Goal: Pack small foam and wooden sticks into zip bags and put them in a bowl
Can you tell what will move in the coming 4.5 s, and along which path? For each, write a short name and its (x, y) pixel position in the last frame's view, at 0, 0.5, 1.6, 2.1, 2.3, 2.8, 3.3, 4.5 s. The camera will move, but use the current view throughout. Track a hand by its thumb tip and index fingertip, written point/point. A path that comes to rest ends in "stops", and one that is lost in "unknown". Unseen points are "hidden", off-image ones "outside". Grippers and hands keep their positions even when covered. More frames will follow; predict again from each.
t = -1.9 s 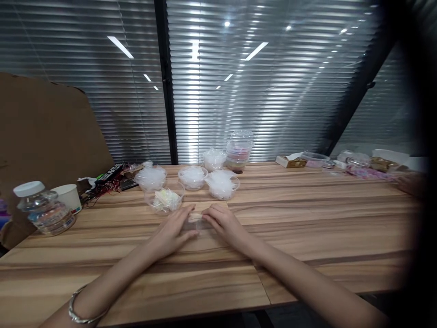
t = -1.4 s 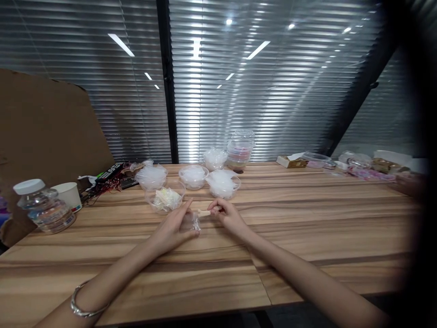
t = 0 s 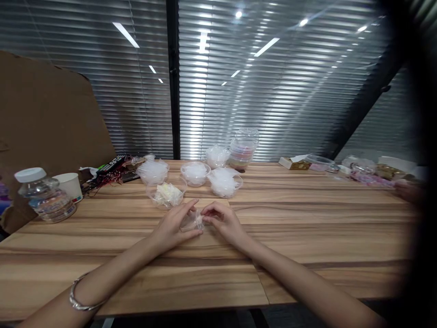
small clear zip bag: (194, 221) (197, 228) (200, 234) (194, 226) (192, 222) (196, 227) (197, 232) (196, 239)
bunch of small wooden sticks: (199, 220) hidden (196, 233) (190, 229) (192, 226) (198, 230) (199, 235) (199, 243)
left hand: (200, 233)/(199, 201) (201, 240)/(204, 211) (200, 227)/(202, 225) (197, 222)/(193, 220) (195, 217)/(189, 214) (195, 214)/(196, 221) (195, 216)/(195, 223) (195, 219)/(194, 228)
right hand: (205, 219)/(203, 216) (206, 223)/(206, 223) (204, 223)/(203, 223) (206, 212)/(202, 212) (204, 215)/(203, 216) (205, 215)/(207, 221) (204, 215)/(208, 226) (201, 220)/(204, 230)

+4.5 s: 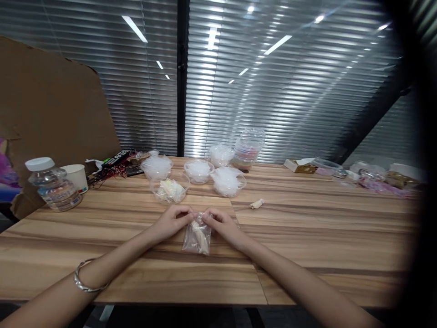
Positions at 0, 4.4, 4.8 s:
small clear zip bag: (197, 234) hidden (171, 185)
bunch of small wooden sticks: (200, 238) hidden (172, 187)
bunch of small wooden sticks: (257, 204) hidden (220, 222)
left hand: (198, 215)/(195, 223) (189, 184)/(191, 170) (202, 198)/(210, 189)
right hand: (204, 216)/(206, 226) (213, 198)/(208, 197) (211, 204)/(208, 205)

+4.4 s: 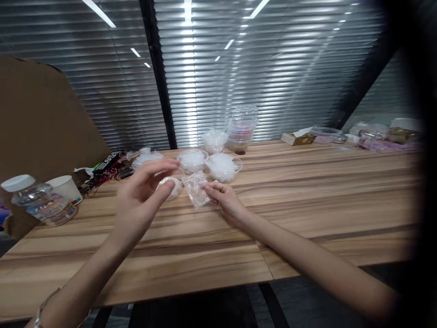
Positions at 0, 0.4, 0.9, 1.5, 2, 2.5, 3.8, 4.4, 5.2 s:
small clear zip bag: (197, 190) (200, 198) (189, 195) (212, 225) (211, 224) (195, 207) (195, 207) (193, 204) (196, 202)
bunch of small wooden sticks: hidden (219, 212) (214, 202) (202, 199) (207, 202) (211, 204) (205, 199) (204, 201) (207, 195)
left hand: (175, 180)/(175, 165) (195, 191)/(204, 180) (195, 203)/(192, 182) (207, 233)/(219, 213) (208, 231)/(220, 212) (202, 213)/(205, 193) (202, 214)/(205, 191) (201, 211)/(198, 187) (202, 210)/(199, 187)
right hand: (208, 189)/(204, 188) (207, 195)/(205, 197) (209, 191)/(202, 187) (197, 215)/(191, 207) (198, 218)/(189, 213) (208, 195)/(197, 192) (207, 195)/(204, 197) (207, 202)/(203, 199) (213, 187)/(213, 185)

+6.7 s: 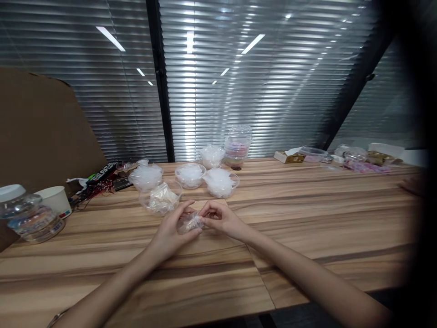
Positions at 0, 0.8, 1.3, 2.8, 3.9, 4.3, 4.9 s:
small clear zip bag: (191, 222) (193, 230) (185, 217) (197, 239) (194, 237) (194, 232) (195, 228)
bunch of small wooden sticks: (195, 221) (191, 219) (188, 217) (198, 243) (193, 239) (194, 235) (195, 231)
left hand: (199, 229)/(196, 202) (201, 240)/(199, 206) (195, 222)/(187, 196) (198, 235)/(202, 222) (197, 228)/(200, 226) (194, 218)/(190, 210) (192, 216)/(191, 214)
right hand: (201, 220)/(201, 218) (205, 229)/(205, 232) (201, 226)/(195, 220) (202, 218)/(204, 217) (198, 220)/(197, 214) (200, 217)/(202, 216) (202, 211)/(204, 215)

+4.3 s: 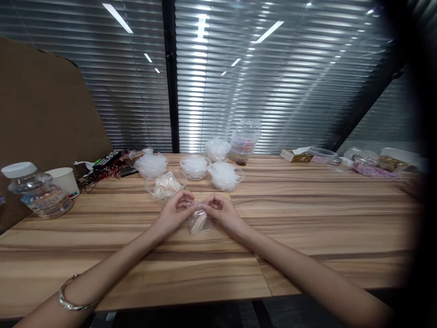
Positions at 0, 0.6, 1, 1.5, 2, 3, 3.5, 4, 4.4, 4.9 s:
bunch of small wooden sticks: (198, 222) (199, 220) (196, 219) (199, 221) (196, 226) (196, 231) (196, 223) (198, 224) (196, 220) (198, 217)
left hand: (199, 206)/(194, 199) (197, 204)/(195, 203) (194, 205)/(194, 210) (198, 207)/(198, 213) (199, 209)/(197, 217) (200, 209)/(199, 219) (195, 203)/(197, 214) (197, 205)/(194, 217) (197, 203)/(198, 211) (193, 200)/(191, 212)
right hand: (205, 206)/(206, 205) (207, 201)/(208, 205) (207, 201)/(207, 206) (205, 205)/(206, 208) (201, 210)/(202, 217) (202, 210)/(204, 217) (204, 205)/(204, 211) (205, 207)/(205, 213) (206, 203)/(203, 209) (207, 200)/(205, 207)

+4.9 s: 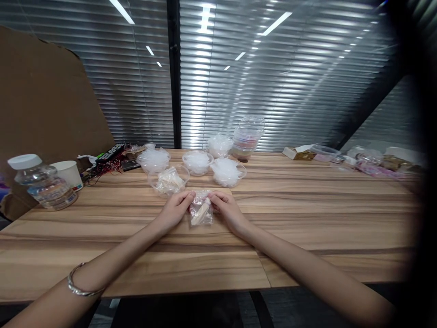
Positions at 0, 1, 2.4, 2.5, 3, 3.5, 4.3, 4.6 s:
small clear zip bag: (201, 209) (203, 194) (204, 193) (204, 192) (199, 199) (199, 198) (196, 201) (203, 192)
bunch of small wooden sticks: (201, 211) (201, 196) (202, 195) (202, 195) (199, 201) (199, 200) (196, 203) (202, 196)
left hand: (196, 194)/(193, 206) (199, 198)/(196, 201) (199, 199)/(198, 202) (199, 199)/(199, 200) (199, 198)/(202, 199) (194, 203)/(197, 205) (192, 200)/(193, 205) (197, 200)/(197, 206)
right hand: (210, 195)/(207, 202) (205, 203)/(203, 194) (210, 198)/(210, 189) (210, 198)/(210, 189) (206, 202)/(204, 194) (207, 201)/(205, 196) (204, 206)/(202, 201) (209, 198)/(207, 193)

